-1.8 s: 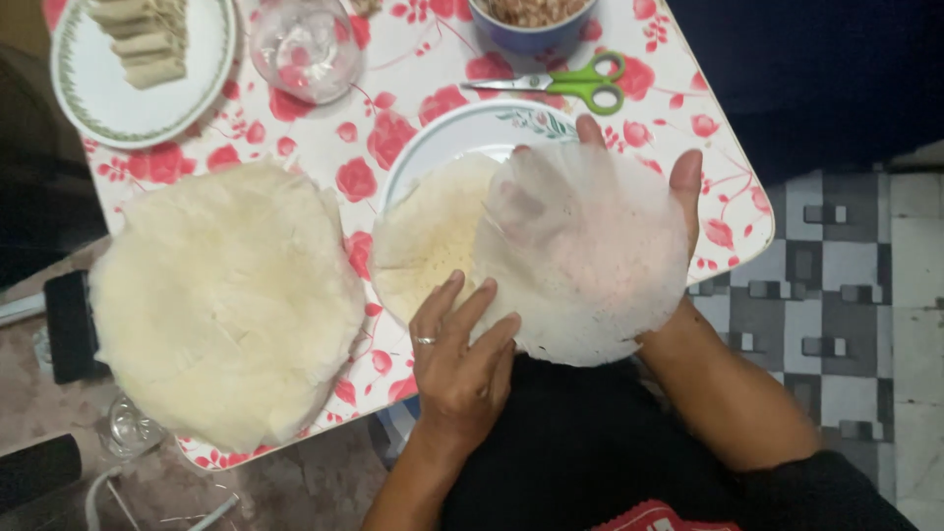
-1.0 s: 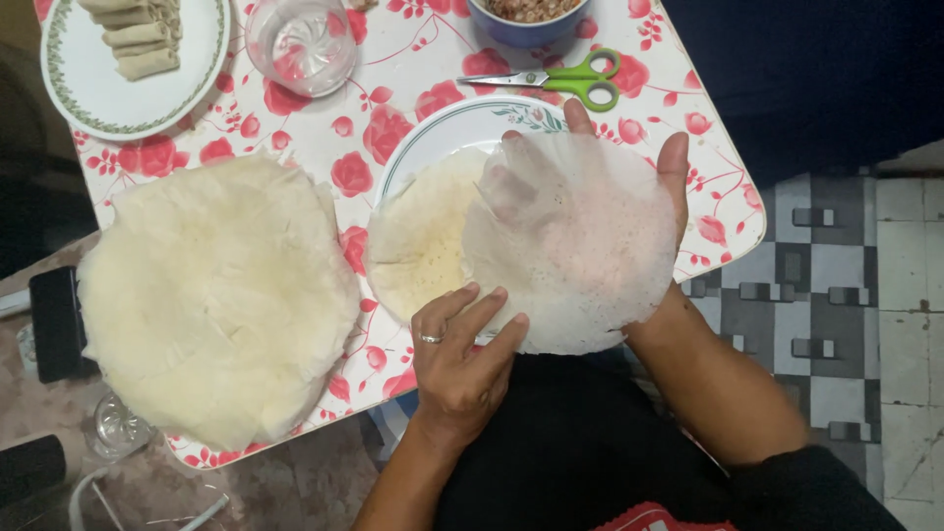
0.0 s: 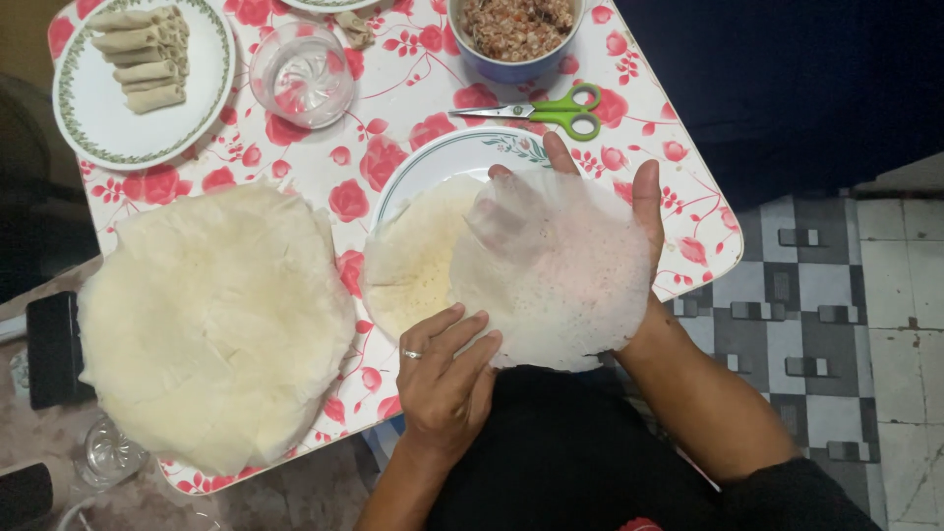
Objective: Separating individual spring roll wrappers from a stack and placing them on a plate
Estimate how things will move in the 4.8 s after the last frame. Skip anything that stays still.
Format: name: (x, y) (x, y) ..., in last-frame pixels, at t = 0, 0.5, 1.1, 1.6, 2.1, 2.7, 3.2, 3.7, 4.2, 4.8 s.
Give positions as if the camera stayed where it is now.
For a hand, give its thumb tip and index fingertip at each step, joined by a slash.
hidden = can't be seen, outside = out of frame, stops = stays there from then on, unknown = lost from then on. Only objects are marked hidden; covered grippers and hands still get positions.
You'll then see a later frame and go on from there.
thin round translucent spring roll wrapper: (552, 270) (552, 272) (538, 301) (517, 372) (297, 411) (176, 300) (168, 291) (183, 279) (176, 278) hidden
left hand: (476, 346)/(493, 338) (485, 346)/(500, 343) (436, 369)/(445, 347) (431, 418)/(433, 400) (225, 413)/(222, 393) (100, 246)/(94, 256) (74, 257)/(83, 247) (104, 232)/(109, 223) (101, 236)/(83, 219) (178, 265)/(128, 228)
right hand: (651, 160)/(548, 135) (654, 160)/(548, 138) (574, 207)/(508, 202) (600, 270)/(525, 257) (584, 283)/(511, 296) (595, 286)/(535, 285) (591, 299)/(542, 285) (586, 296)/(540, 284) (582, 277)/(519, 289) (627, 250)/(556, 252)

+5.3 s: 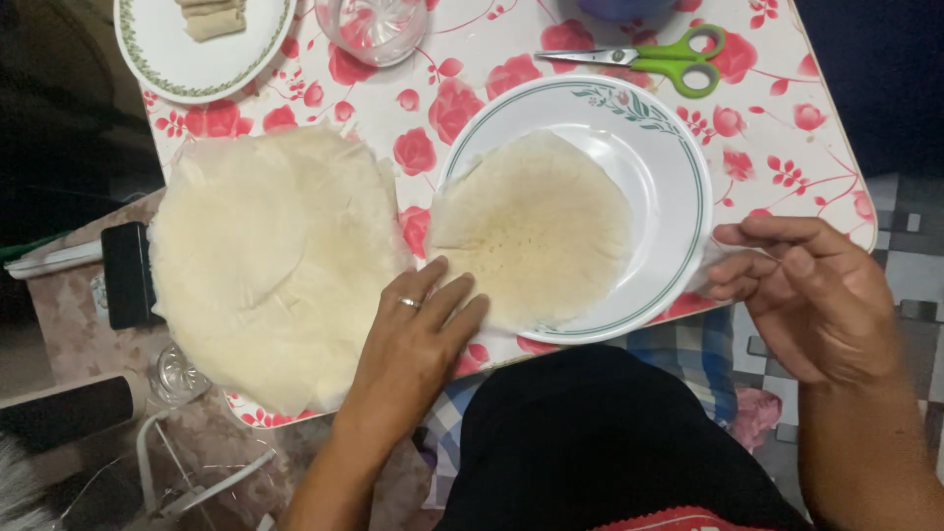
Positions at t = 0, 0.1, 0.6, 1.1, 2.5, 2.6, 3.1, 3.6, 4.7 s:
small stack of spring roll wrappers: (531, 232) (531, 232) (550, 219) (582, 231) (586, 233) (585, 234) (584, 237) (589, 238) (594, 259)
left hand: (464, 313)/(476, 301) (466, 308)/(475, 307) (501, 285)/(505, 281) (595, 333)/(598, 310) (579, 332)/(584, 317) (577, 328)/(581, 313) (602, 357)/(599, 335) (633, 346)/(633, 317) (544, 362)/(546, 356)
right hand: (792, 263)/(749, 227) (769, 271)/(738, 235) (662, 354)/(628, 326) (640, 343)/(627, 293) (631, 333)/(657, 286) (635, 331)/(670, 276) (637, 336)/(695, 276) (649, 337)/(705, 278) (602, 383)/(622, 355)

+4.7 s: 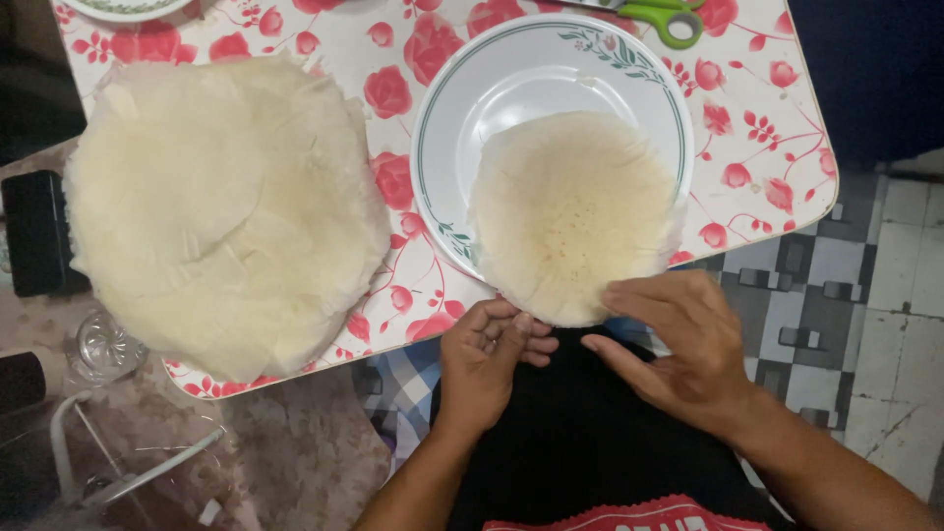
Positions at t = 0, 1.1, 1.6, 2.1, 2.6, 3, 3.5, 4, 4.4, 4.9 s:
thin round translucent spring roll wrapper: hidden hidden (554, 219) (550, 221) (546, 219) (560, 213) (557, 217) (550, 210) (553, 211) (598, 171)
small stack of spring roll wrappers: (572, 218) (577, 214) (574, 214) (577, 215) (573, 226) (562, 238) (570, 225) (562, 240) (573, 226) (573, 226)
left hand: (524, 317)/(525, 314) (519, 307)/(526, 311) (520, 309)/(528, 313) (518, 312)/(529, 314) (521, 314)/(529, 318) (516, 312)/(514, 301) (538, 292)/(540, 263) (535, 297)/(530, 282) (557, 267)/(533, 198) (597, 196)/(581, 184)
right hand: (587, 333)/(611, 301) (581, 315)/(587, 294) (512, 308)/(508, 278) (507, 300)/(496, 276) (546, 262)/(541, 241) (565, 259)/(566, 226) (551, 294)/(542, 243) (592, 243)/(583, 205) (583, 253)/(577, 215) (677, 212)/(771, 128)

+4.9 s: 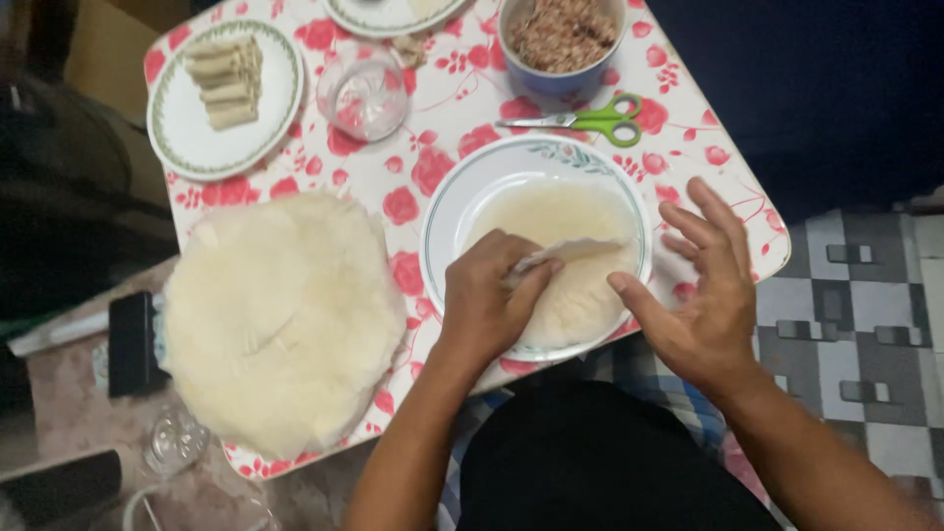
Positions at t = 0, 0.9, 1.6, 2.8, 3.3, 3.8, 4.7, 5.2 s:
thin round translucent spring roll wrapper: (558, 248) (521, 240) (487, 243) (520, 238) (516, 257) (502, 248) (527, 225) (526, 232)
small stack of spring roll wrappers: (563, 280) (554, 274) (545, 270) (556, 279) (530, 280) stops
left hand: (559, 267)/(546, 259) (505, 236)/(497, 251) (466, 224)/(462, 244) (514, 288)/(518, 273) (534, 318)/(528, 324) (532, 316)/(529, 303) (524, 331)/(525, 315) (517, 295)/(509, 279)
right hand: (618, 273)/(671, 205) (574, 251)/(582, 224) (572, 248)/(584, 224) (580, 253)/(625, 180) (547, 259)/(550, 245) (521, 273)/(517, 258) (543, 197)/(541, 181) (534, 218)/(530, 197)

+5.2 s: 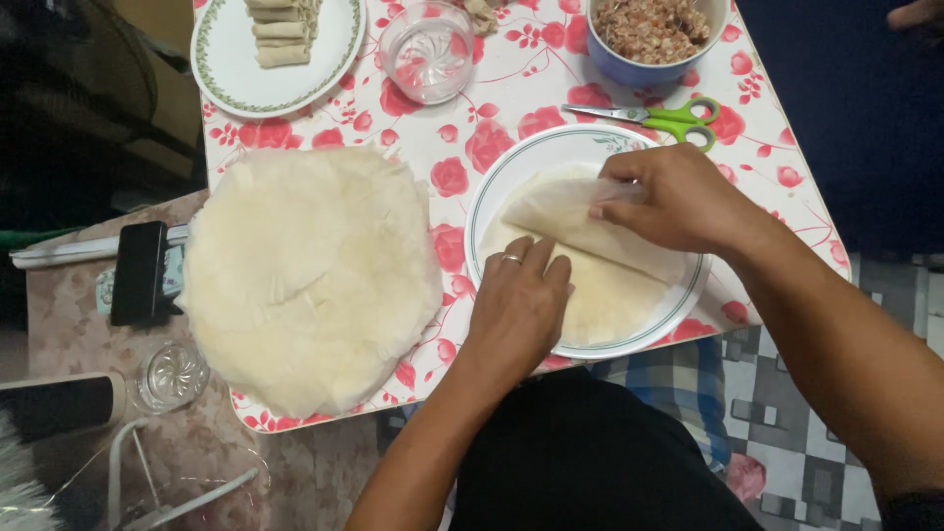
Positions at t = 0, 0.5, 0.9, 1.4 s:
thin round translucent spring roll wrapper: (590, 224) (596, 228) (617, 213) (645, 194)
right hand: (603, 211)/(600, 189) (571, 188)/(578, 177) (614, 171)/(649, 180) (659, 143)/(724, 150)

